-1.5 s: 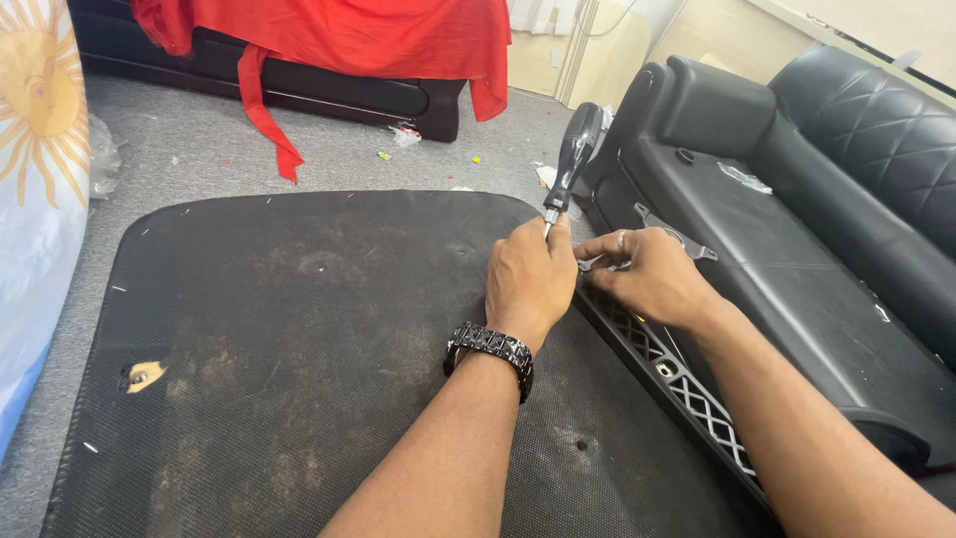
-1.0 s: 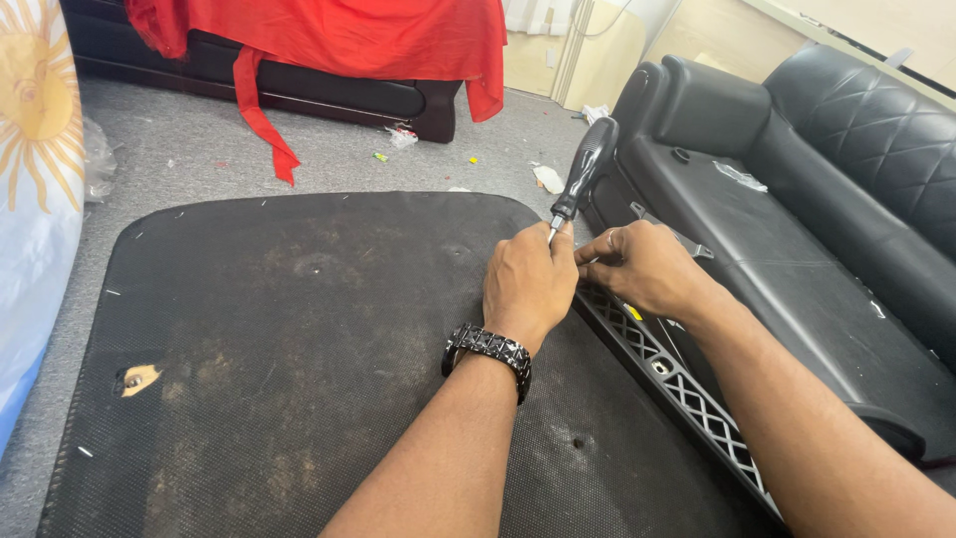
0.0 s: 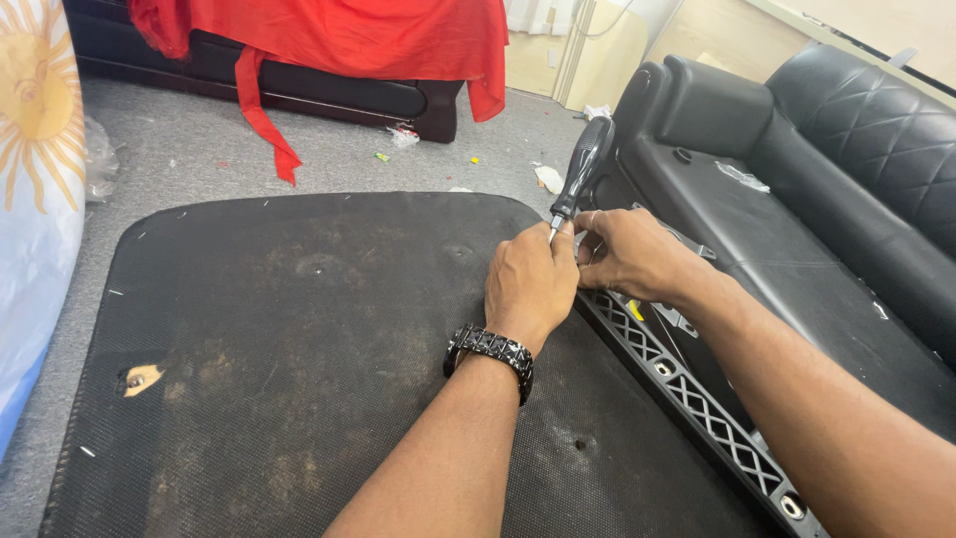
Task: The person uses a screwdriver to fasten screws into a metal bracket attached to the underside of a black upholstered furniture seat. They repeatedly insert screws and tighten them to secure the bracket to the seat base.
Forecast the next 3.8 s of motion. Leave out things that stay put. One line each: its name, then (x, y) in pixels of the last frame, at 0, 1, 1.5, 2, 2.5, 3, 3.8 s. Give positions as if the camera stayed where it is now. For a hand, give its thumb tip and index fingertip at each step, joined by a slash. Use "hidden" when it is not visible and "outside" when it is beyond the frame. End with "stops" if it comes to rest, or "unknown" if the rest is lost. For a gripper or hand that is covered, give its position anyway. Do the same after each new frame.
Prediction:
black-handled screwdriver: (575, 181) (585, 188) (613, 186) (606, 189) (607, 182) (557, 143) (627, 195)
black lattice armrest bracket: (665, 368) (662, 365) (658, 367) (663, 368) (666, 371) (658, 360) (648, 336)
short metal screw: hidden (590, 255) (614, 253) (608, 256) (606, 257) (605, 236) (600, 247)
left hand: (568, 223)/(562, 246) (573, 230)/(564, 254) (602, 241)/(596, 261) (614, 251)/(596, 258) (601, 233)/(587, 266) (567, 186)/(562, 204) (597, 219)/(586, 243)
right hand: (576, 276)/(574, 229) (603, 257)/(599, 259) (626, 267)/(624, 255) (611, 271)/(614, 259) (611, 268)/(609, 260) (619, 244)/(614, 240) (600, 230)/(601, 232)

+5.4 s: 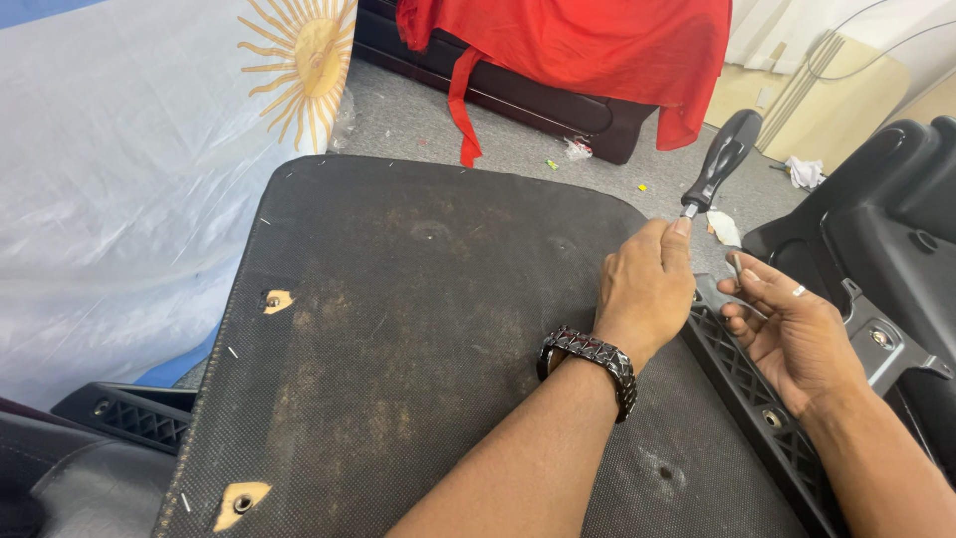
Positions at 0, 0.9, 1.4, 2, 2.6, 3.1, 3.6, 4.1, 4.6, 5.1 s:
black-handled screwdriver: (711, 175) (740, 199) (879, 327) (918, 394) (922, 441) (934, 451) (918, 437) (930, 434) (879, 311) (807, 252)
black lattice armrest bracket: (771, 420) (770, 418) (778, 429) (775, 449) (773, 431) (777, 428) (772, 420) (778, 422) (770, 425) (779, 412)
short metal screw: (736, 265) (733, 264) (784, 300) (848, 432) outside outside outside hidden hidden hidden
left hand: (684, 219)/(680, 251) (717, 263)/(698, 266) (794, 341)/(767, 339) (821, 400)/(792, 394) (858, 460)/(812, 444) (871, 455)/(808, 439) (870, 445)/(805, 433) (875, 444)/(815, 430) (832, 366)/(809, 378) (799, 311)/(783, 340)
right hand: (750, 274)/(732, 260) (743, 277)/(729, 257) (803, 301)/(778, 302) (854, 443)/(842, 438) outside outside outside outside (851, 378)/(818, 374) (805, 375)/(763, 403)

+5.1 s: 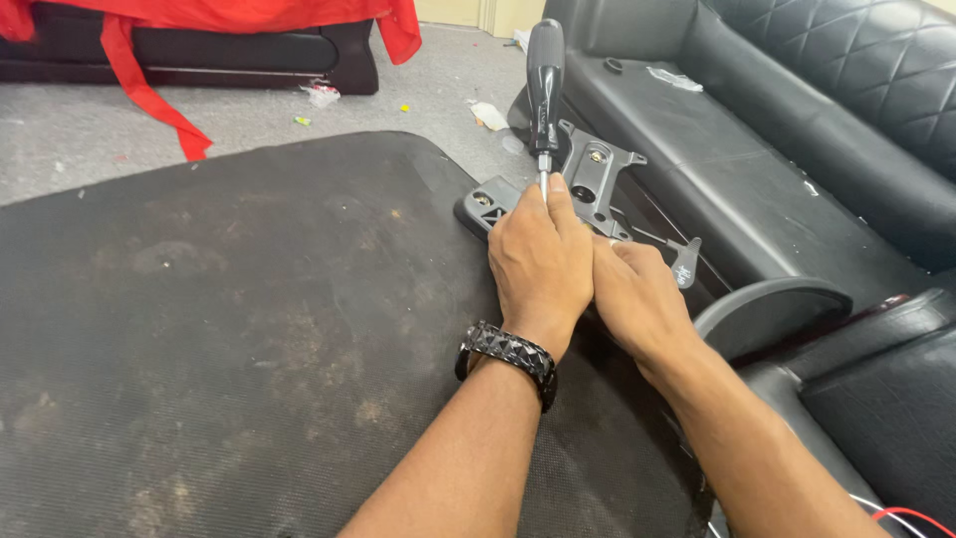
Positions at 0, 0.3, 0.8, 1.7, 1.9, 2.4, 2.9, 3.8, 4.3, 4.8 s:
black-handled screwdriver: (544, 120) (519, 107) (515, 115) (519, 124) (557, 137) (507, 123) (449, 127) (479, 121) (563, 183) (577, 184)
black lattice armrest bracket: (583, 276) (582, 279) (579, 287) (580, 292) (597, 284) (599, 283) (567, 264) (553, 259) (541, 260) (543, 257)
left hand: (557, 179)/(562, 211) (537, 174)/(545, 202) (534, 178)/(543, 204) (540, 178)/(543, 206) (558, 189)/(554, 220) (512, 171)/(524, 214) (451, 169)/(469, 200) (469, 186)/(464, 186) (528, 219)/(505, 241) (530, 210)/(505, 238)
right hand: (589, 234)/(574, 273) (556, 272)/(567, 242) (542, 303)/(570, 247) (544, 300)/(583, 259) (555, 279)/(571, 251) (509, 230)/(524, 201) (480, 234)/(487, 207) (488, 228)/(489, 196) (557, 271)/(563, 262) (704, 394)/(716, 413)

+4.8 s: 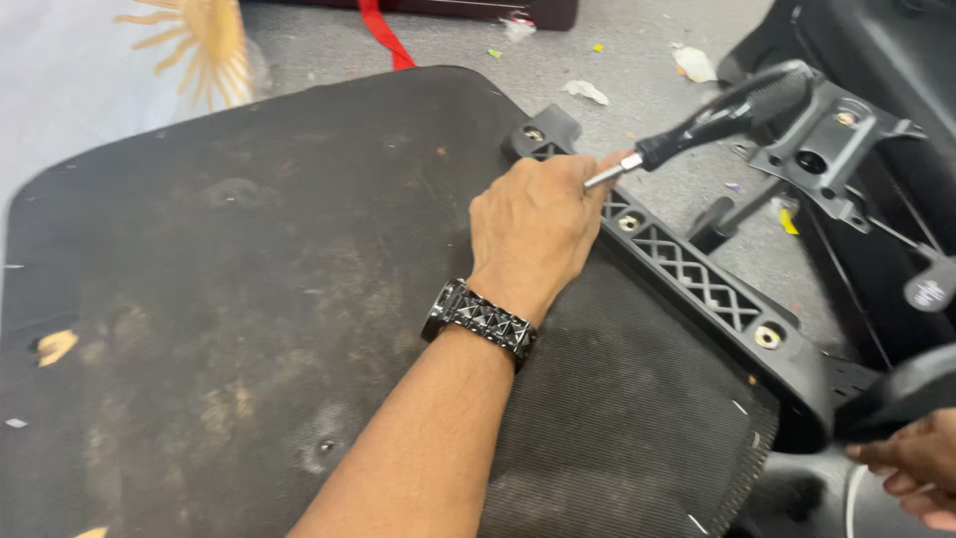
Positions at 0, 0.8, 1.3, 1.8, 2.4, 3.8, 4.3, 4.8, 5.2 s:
black-handled screwdriver: (687, 134) (682, 115) (662, 79) (602, 44) (556, 25) (662, 105) (668, 105) (652, 97) (650, 88)
black lattice armrest bracket: (629, 223) (636, 220) (633, 222) (640, 232) (657, 229) (654, 217) (659, 218) (647, 212) (648, 218)
small metal screw: hidden hidden (623, 149) (611, 137) (598, 144) (901, 525) hidden hidden hidden
long brass-coloured screw: hidden hidden hidden hidden hidden hidden (857, 535) outside (936, 199)
left hand: (619, 164)/(587, 196) (625, 149)/(585, 197) (599, 146)/(583, 169) (572, 118)/(574, 148) (576, 120)/(573, 138) (614, 155)/(588, 182) (622, 152)/(591, 188) (605, 147)/(579, 177) (603, 152)/(578, 180)
right hand: (835, 416)/(848, 441) (861, 392)/(870, 394) (625, 139)/(627, 131) (608, 147)/(611, 130) (609, 157)/(622, 132) outside/(911, 536) outside/(874, 532) outside outside/(942, 200)

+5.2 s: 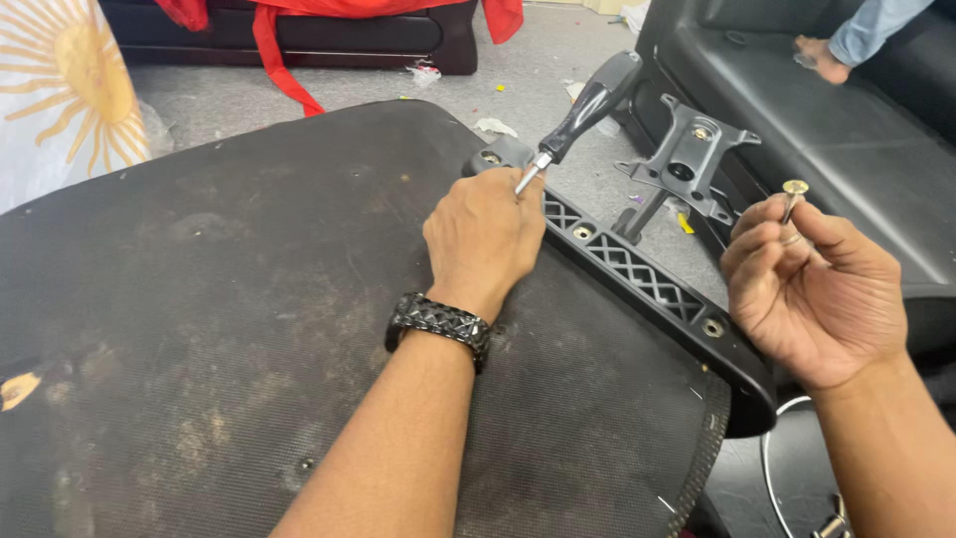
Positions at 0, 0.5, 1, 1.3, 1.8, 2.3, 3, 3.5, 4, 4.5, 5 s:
black-handled screwdriver: (572, 126) (519, 95) (445, 76) (462, 82) (448, 88) (456, 94) (482, 101) (475, 107) (476, 101) (478, 111) (479, 111)
black lattice armrest bracket: (583, 233) (584, 238) (584, 234) (580, 234) (563, 220) (561, 218) (573, 227) (570, 231) (575, 234) (589, 252) (596, 253)
long brass-coloured screw: (790, 202) (571, 116) (515, 96) (489, 126) (483, 121) (487, 119) (497, 120) (489, 125) (487, 131) (495, 132) (504, 133)
left hand: (539, 179)/(521, 205) (506, 150)/(511, 176) (473, 125)/(496, 166) (484, 132)/(500, 169) (468, 125)/(489, 147) (475, 127)/(484, 150) (494, 142)/(480, 157) (490, 144)/(480, 163) (489, 140)/(487, 161) (492, 154)/(497, 173) (495, 159)/(489, 177)
right hand: (805, 203)/(794, 202) (594, 112)/(568, 101) (520, 106)/(525, 88) (513, 127)/(515, 115) (511, 121)/(514, 113) (513, 126)/(516, 117) (529, 123)/(532, 115) (521, 129)/(526, 121) (517, 150)/(516, 133) (518, 166)/(520, 153) (516, 166)/(517, 155)

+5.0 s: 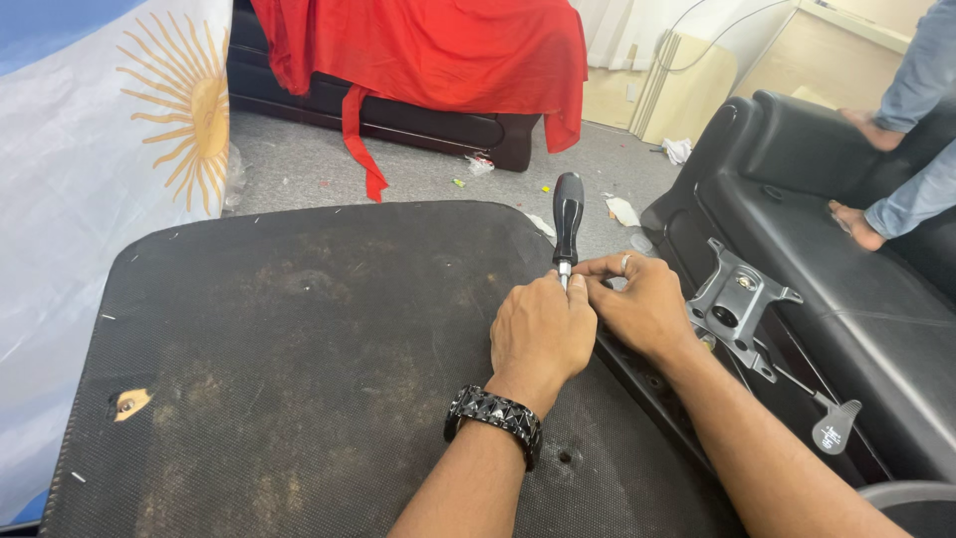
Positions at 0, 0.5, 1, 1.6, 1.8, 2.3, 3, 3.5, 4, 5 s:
black-handled screwdriver: (566, 233) (560, 210) (598, 206) (593, 192) (643, 227) (720, 177) (661, 181) (658, 176) (648, 171) (647, 172)
long brass-coloured screw: (587, 257) (593, 259) (585, 263) (576, 267) (572, 269) stops
left hand: (577, 279)/(561, 288) (579, 251)/(576, 290) (569, 246)/(574, 293) (583, 252)/(579, 249) (612, 276)/(602, 270) (604, 304)/(575, 285) (596, 305)/(573, 291) (595, 307)/(571, 289) (593, 306)/(568, 293) (643, 357)/(543, 271)
right hand: (585, 281)/(584, 270) (606, 266)/(598, 260) (595, 282)/(587, 269) (619, 239)/(607, 220) (658, 217)/(672, 188) (711, 190)/(849, 122) (642, 187)/(757, 96) (656, 174)/(742, 97) (655, 150)/(716, 90) (649, 144)/(706, 84)

